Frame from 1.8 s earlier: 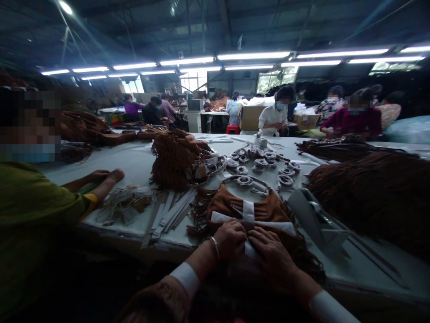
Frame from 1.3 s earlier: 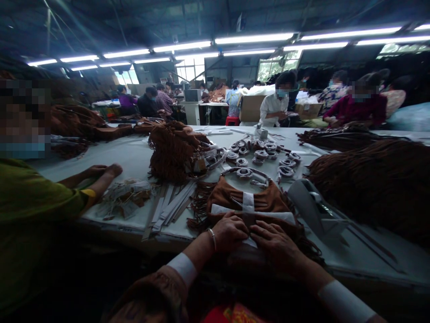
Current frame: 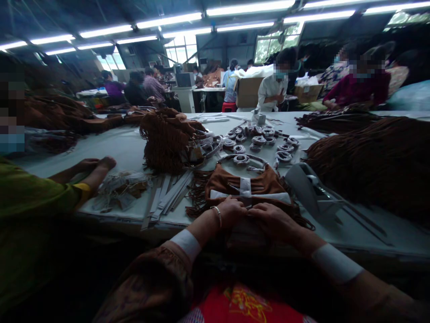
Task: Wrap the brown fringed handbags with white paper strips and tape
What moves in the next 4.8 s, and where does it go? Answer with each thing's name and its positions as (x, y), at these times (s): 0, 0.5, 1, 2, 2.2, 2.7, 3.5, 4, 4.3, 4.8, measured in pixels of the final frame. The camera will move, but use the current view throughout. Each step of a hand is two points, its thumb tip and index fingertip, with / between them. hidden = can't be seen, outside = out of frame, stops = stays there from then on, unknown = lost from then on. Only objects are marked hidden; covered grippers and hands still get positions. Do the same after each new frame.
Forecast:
right hand: (257, 220)/(248, 217) (269, 233)/(262, 233) (257, 232)/(254, 235) (252, 228)/(248, 232) (251, 231)/(247, 236) (252, 223)/(250, 222) (251, 219)/(251, 222) (254, 228)/(249, 223) (252, 229)/(250, 231) (249, 232)/(252, 235)

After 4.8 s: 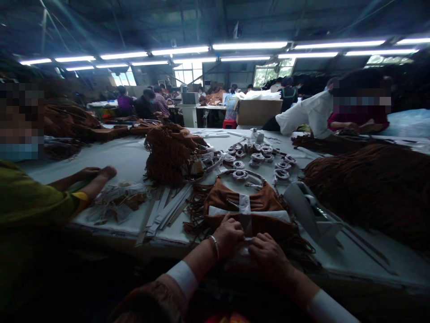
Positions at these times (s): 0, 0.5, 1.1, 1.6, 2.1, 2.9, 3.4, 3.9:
piece of clear tape: hidden hidden hidden hidden hidden (324, 213) (346, 228) (309, 242)
left hand: (246, 244)/(243, 242) (245, 242)/(242, 240) (246, 236)/(247, 238) (247, 244)/(249, 240) (245, 242)/(249, 239) (236, 236)/(250, 234) (239, 234)/(246, 235) (244, 241)/(247, 239)
right hand: (248, 253)/(252, 257) (249, 232)/(248, 236) (249, 229)/(249, 234) (258, 233)/(253, 234) (282, 227)/(276, 226) (327, 206)/(325, 211) (350, 229)/(343, 235) (317, 243)/(308, 241)

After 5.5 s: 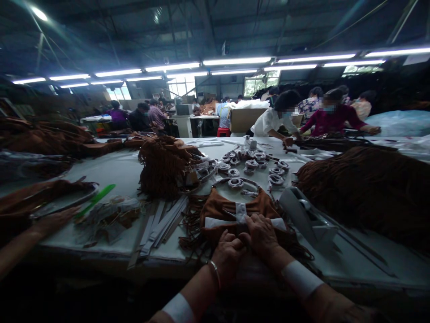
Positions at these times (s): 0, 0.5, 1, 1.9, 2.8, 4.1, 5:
piece of clear tape: hidden (303, 202) (321, 214) (244, 246) (245, 235) (243, 233) hidden
left hand: (246, 257)/(249, 254) (244, 254)/(249, 253) (244, 254)/(249, 251) (252, 269)/(245, 257) (245, 260)/(248, 257) (245, 258)/(249, 255) (245, 264)/(248, 257)
right hand: (244, 232)/(244, 219) (304, 208)/(303, 200) (328, 216)/(325, 220) (252, 263)/(240, 241) (256, 239)/(248, 223) (246, 232)/(244, 235) (246, 228)/(246, 220)

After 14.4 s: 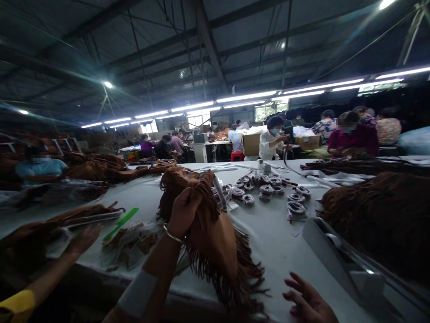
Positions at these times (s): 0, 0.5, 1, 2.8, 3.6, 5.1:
brown fringed handbag: (215, 235) (242, 264) (249, 277) (259, 261) (259, 258) (261, 258)
left hand: (202, 195)/(200, 198) outside/(334, 321) (211, 275)/(213, 259) unknown
right hand: (292, 289)/(287, 276) (322, 284)/(304, 278) (294, 301)/(291, 285) (308, 279)/(298, 266) (311, 287)/(298, 275) (301, 282)/(290, 273)

